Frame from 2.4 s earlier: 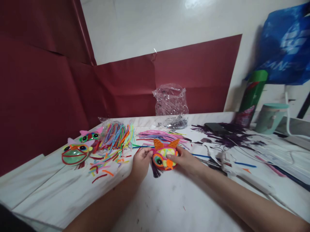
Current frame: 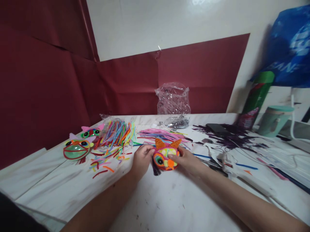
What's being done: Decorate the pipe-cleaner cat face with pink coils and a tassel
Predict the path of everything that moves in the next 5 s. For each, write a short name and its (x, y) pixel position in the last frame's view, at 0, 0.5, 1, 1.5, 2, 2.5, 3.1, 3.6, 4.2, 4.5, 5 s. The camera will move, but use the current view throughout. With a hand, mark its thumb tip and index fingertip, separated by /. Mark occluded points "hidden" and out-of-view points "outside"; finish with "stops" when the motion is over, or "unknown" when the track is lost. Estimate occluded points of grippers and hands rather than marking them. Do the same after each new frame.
pipe-cleaner cat face with orange ears: (166, 157) (166, 157) (166, 158) (167, 158) (167, 157) (166, 155) (176, 145) (178, 146) (177, 149) (171, 156) (169, 158)
pink coil with dark tassel: (155, 164) (155, 164) (155, 165) (155, 165) (155, 164) (155, 163) (158, 149) (158, 153) (161, 153) (151, 165) (153, 166)
left hand: (154, 150)/(155, 151) (153, 150)/(155, 151) (153, 150)/(155, 152) (153, 150)/(155, 152) (154, 150)/(156, 151) (153, 150)/(154, 145) (156, 155)/(153, 144) (162, 160)/(163, 158) (156, 154)/(155, 148) (154, 154)/(155, 149) (154, 154)/(154, 155)
right hand: (169, 155)/(167, 148) (169, 155)/(167, 149) (169, 156)/(167, 150) (166, 158)/(167, 151) (167, 158)/(167, 151) (169, 152)/(168, 148) (181, 145)/(176, 136) (184, 144)/(177, 136) (180, 147)/(176, 136) (174, 154)/(171, 143) (172, 156)/(168, 143)

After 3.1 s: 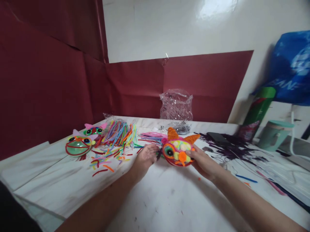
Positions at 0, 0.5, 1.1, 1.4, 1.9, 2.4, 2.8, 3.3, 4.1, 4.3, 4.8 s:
pipe-cleaner cat face with orange ears: (178, 150) (180, 151) (179, 154) (173, 160) (171, 162) (171, 164) (170, 165) (170, 166) (170, 165) (170, 166) (172, 161)
pink coil with dark tassel: (160, 152) (160, 156) (163, 157) (153, 167) (154, 168) (153, 169) (151, 170) (151, 170) (150, 170) (150, 170) (153, 167)
left hand: (158, 158)/(156, 147) (164, 163)/(164, 161) (157, 157)/(157, 151) (157, 157)/(157, 152) (156, 157)/(156, 158) (155, 156)/(156, 159) (156, 156)/(154, 159) (156, 158)/(154, 160) (157, 157)/(153, 161) (156, 157)/(155, 154) (158, 160)/(157, 154)
right hand: (183, 150)/(178, 142) (187, 150)/(180, 141) (183, 152)/(179, 141) (176, 158)/(173, 147) (174, 160)/(171, 148) (174, 162)/(170, 150) (173, 164)/(169, 151) (173, 164)/(169, 153) (173, 163)/(168, 152) (173, 162)/(168, 152) (175, 159)/(172, 150)

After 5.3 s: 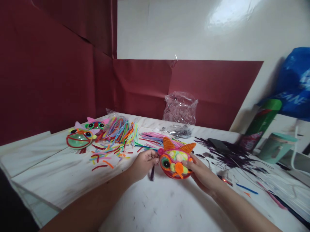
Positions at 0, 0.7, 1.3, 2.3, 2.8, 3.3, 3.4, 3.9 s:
pipe-cleaner cat face with orange ears: (176, 161) (181, 159) (177, 157) (174, 163) (172, 165) (170, 164) (171, 163) (179, 156)
pink coil with dark tassel: (154, 166) (159, 161) (154, 157) (151, 167) (153, 169) (154, 168) (153, 165) (160, 158)
left hand: (162, 160)/(158, 160) (164, 167)/(162, 150) (167, 171)/(164, 150) (159, 156)/(156, 154) (158, 156)/(155, 158) (158, 156)/(156, 155) (156, 152)/(155, 148) (159, 160)/(157, 148)
right hand: (181, 159)/(177, 149) (185, 158)/(181, 149) (181, 167)/(180, 146) (177, 172)/(177, 148) (173, 175)/(178, 147) (171, 174)/(175, 152) (173, 170)/(177, 151) (184, 165)/(184, 145)

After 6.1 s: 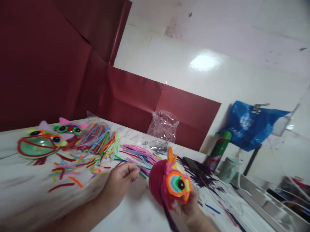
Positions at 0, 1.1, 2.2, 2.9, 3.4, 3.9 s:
pipe-cleaner cat face with orange ears: hidden (156, 186) (164, 190) (165, 189) (161, 178) (155, 184)
pink coil with dark tassel: hidden (136, 200) (129, 206) (139, 191) (141, 184) (136, 185)
left hand: (142, 171)/(139, 177) (143, 175)/(139, 177) (147, 193)/(151, 172) (147, 195)/(151, 171) (141, 168)/(143, 172) (142, 173)/(138, 177)

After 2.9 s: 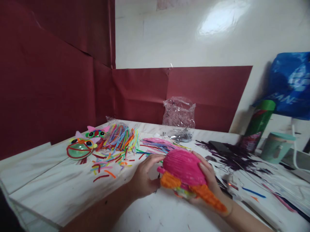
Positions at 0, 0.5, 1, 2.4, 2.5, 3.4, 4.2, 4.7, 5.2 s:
pipe-cleaner cat face with orange ears: (185, 174) (180, 164) (175, 171) (168, 170) (168, 170) (165, 168) (164, 174) stops
pink coil with dark tassel: (159, 177) (161, 171) (157, 173) (155, 178) (155, 178) (151, 169) (151, 186) stops
left hand: (167, 181)/(167, 159) (157, 158)/(161, 161) (160, 162)/(157, 165) (144, 147)/(142, 142) (146, 149)/(142, 141) (177, 196)/(179, 195) outside outside outside
right hand: (185, 188)/(197, 159) (183, 173)/(184, 153) (179, 178)/(178, 155) (201, 149)/(195, 149) (201, 149)/(198, 152) (185, 161)/(186, 159) outside unknown

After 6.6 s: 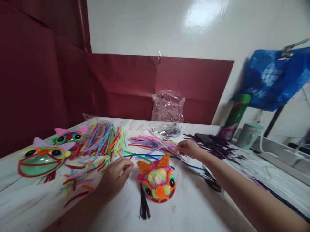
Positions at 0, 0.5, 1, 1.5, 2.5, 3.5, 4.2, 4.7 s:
pipe-cleaner cat face with orange ears: (158, 182) (158, 182) (158, 180) (150, 168) (155, 175) (158, 178) (158, 177) (152, 168)
pink coil with dark tassel: (143, 198) (143, 198) (144, 199) (138, 183) (138, 190) (140, 184) stops
left hand: (131, 166)/(133, 169) (138, 179)/(138, 166) (149, 200)/(147, 169) (143, 180)/(139, 162) (146, 188)/(144, 167) (146, 191)/(147, 171) (145, 192)/(146, 171) (146, 184)/(144, 164)
right hand: (176, 148)/(178, 154) (179, 145)/(178, 146) (175, 194)/(168, 166) (159, 182)/(157, 159) (162, 147)/(162, 143) (158, 148)/(157, 137) (176, 157)/(173, 157) (163, 173)/(159, 161)

